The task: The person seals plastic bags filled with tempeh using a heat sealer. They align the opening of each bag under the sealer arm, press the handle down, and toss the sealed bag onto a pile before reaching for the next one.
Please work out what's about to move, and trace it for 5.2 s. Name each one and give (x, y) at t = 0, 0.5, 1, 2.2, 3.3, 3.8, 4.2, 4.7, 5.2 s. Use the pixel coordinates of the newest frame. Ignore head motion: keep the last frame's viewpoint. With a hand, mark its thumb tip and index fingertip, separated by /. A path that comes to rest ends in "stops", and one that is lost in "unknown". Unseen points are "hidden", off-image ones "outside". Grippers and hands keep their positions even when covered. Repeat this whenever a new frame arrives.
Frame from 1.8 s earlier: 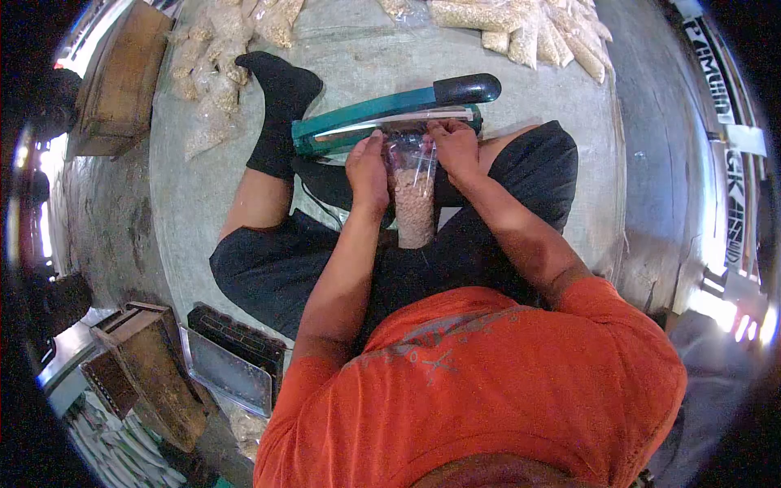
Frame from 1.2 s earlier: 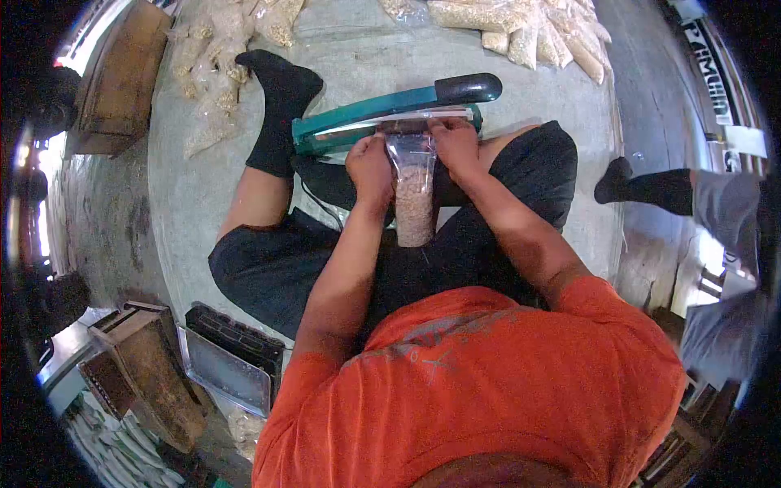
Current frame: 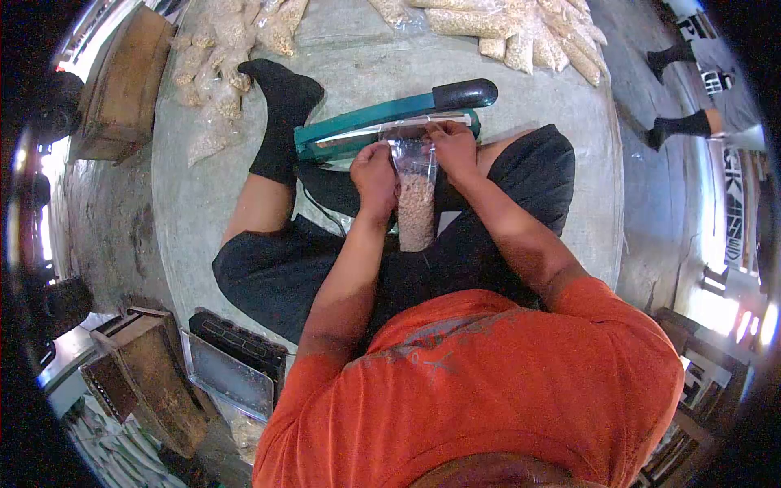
right hand: (429, 121)/(425, 128) (432, 124)/(432, 130) (430, 123)/(429, 130) (436, 122)/(437, 125) (432, 122)/(437, 127) (432, 123)/(438, 127) (479, 113)/(513, 98) (465, 114)/(468, 94) (460, 119)/(463, 107)

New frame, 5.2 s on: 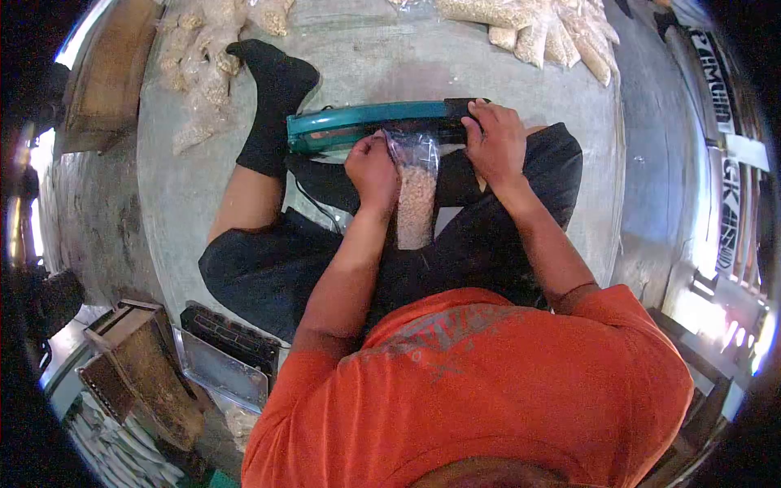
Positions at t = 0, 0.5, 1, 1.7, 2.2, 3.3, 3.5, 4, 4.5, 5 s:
clear plastic bag of tempeh: (416, 195) (416, 195) (415, 194) (417, 195) (415, 197) (415, 196) (416, 206) (367, 234) (358, 255) (231, 407)
left hand: (383, 130)/(391, 138) (380, 129)/(388, 138) (381, 128)/(389, 137) (383, 130)/(392, 135) (376, 130)/(385, 135) (379, 132)/(383, 136) (388, 136)/(400, 138) (215, 283)/(244, 209) (289, 224)/(307, 206) (204, 420)/(194, 401)
right hand: (469, 117)/(474, 104) (467, 117)/(472, 104) (468, 118)/(472, 103) (469, 117)/(473, 103) (468, 119)/(472, 103) (430, 113)/(439, 107) (453, 130)/(466, 105) (410, 276)/(391, 246) (431, 291)/(425, 271) (412, 295)/(403, 277)

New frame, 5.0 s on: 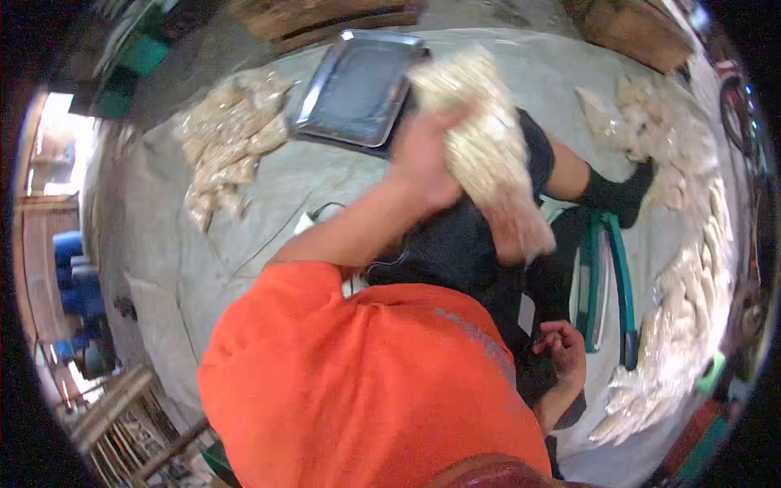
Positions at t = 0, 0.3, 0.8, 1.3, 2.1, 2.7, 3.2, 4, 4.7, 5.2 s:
clear plastic bag of tempeh: (484, 149) (169, 65) hidden hidden hidden hidden hidden hidden hidden hidden
clear plastic bag of tempeh: (678, 280) (678, 280) (678, 280) (666, 302) (639, 424) (605, 375) (606, 358) (604, 373) (606, 361) (603, 357)
left hand: (468, 96)/(486, 91) (223, 46)/(231, 47) (558, 177)/(561, 139) (570, 178)/(572, 142) (579, 310)/(604, 283) (597, 340)/(598, 335) (613, 326)/(610, 322) (603, 346)/(606, 344) (613, 329)/(612, 327) (611, 328)/(611, 321)
right hand: (549, 338)/(545, 325) (562, 344)/(555, 339) (637, 375)/(636, 368) (652, 309)/(660, 297) (630, 427)/(630, 425) (595, 370)/(597, 366) (616, 360)/(612, 351) (588, 367)/(590, 366) (609, 361)/(605, 361) (609, 358)/(609, 351)

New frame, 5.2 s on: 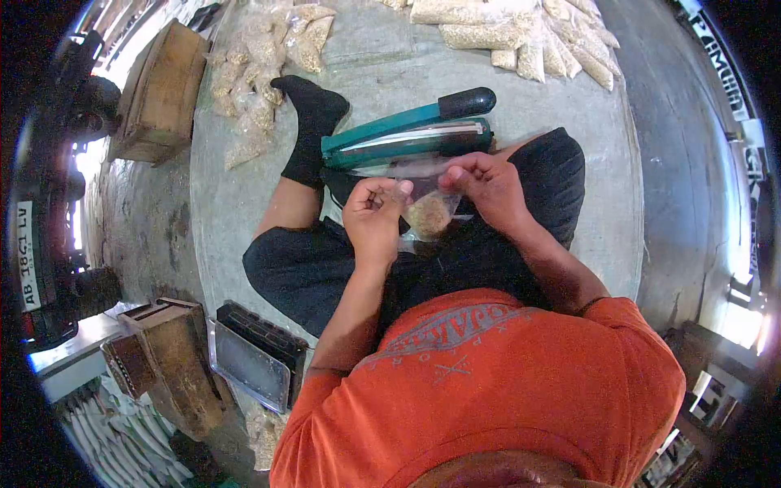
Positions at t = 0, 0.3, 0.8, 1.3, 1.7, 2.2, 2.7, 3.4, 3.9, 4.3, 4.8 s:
left hand: (406, 181)/(398, 180) (397, 177)/(402, 175) (407, 186)/(402, 183) (397, 198)/(395, 195) (399, 191)/(400, 190) (394, 166)/(403, 168) (393, 143)/(399, 146) stops
right hand: (453, 167)/(448, 161) (456, 172)/(458, 169) (456, 184)/(457, 185) (455, 167)/(455, 165) (465, 160)/(463, 160) (455, 142)/(449, 145) (441, 135)/(442, 141) (441, 135)/(437, 140) (441, 135)/(440, 143) (444, 135)/(445, 144) (489, 119)/(506, 113)

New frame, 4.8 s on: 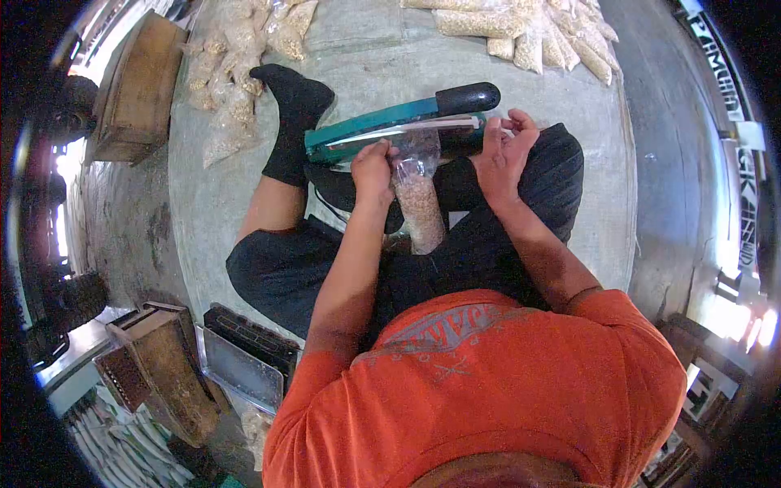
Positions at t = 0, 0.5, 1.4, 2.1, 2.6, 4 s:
right hand: (494, 118)/(511, 111) (475, 124)/(507, 100) (463, 127)/(466, 111) stops

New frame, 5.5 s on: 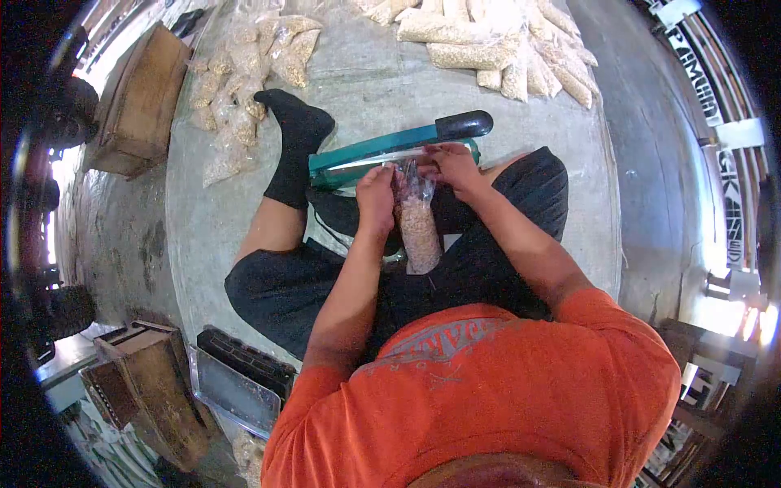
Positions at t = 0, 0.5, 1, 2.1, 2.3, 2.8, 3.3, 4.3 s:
clear plastic bag of tempeh: (417, 224) (422, 227) (388, 233) (339, 276) (312, 315) outside hidden hidden
clear plastic bag of tempeh: (467, 56) (467, 56) (467, 56) (467, 56) (467, 56) (467, 56) (467, 56) (578, 142)
left hand: (390, 163)/(400, 168) (406, 174)/(412, 179) (312, 229)/(317, 213) (290, 272)/(278, 258) (262, 328)/(246, 317) outside (232, 327)/(217, 331) (455, 226)/(441, 186)
right hand: (428, 144)/(422, 149) (451, 161)/(449, 167) (436, 286)/(404, 237) (415, 286)/(411, 274) (400, 306)/(393, 293) (415, 274)/(406, 262) (528, 95)/(522, 105) (593, 113)/(592, 117)

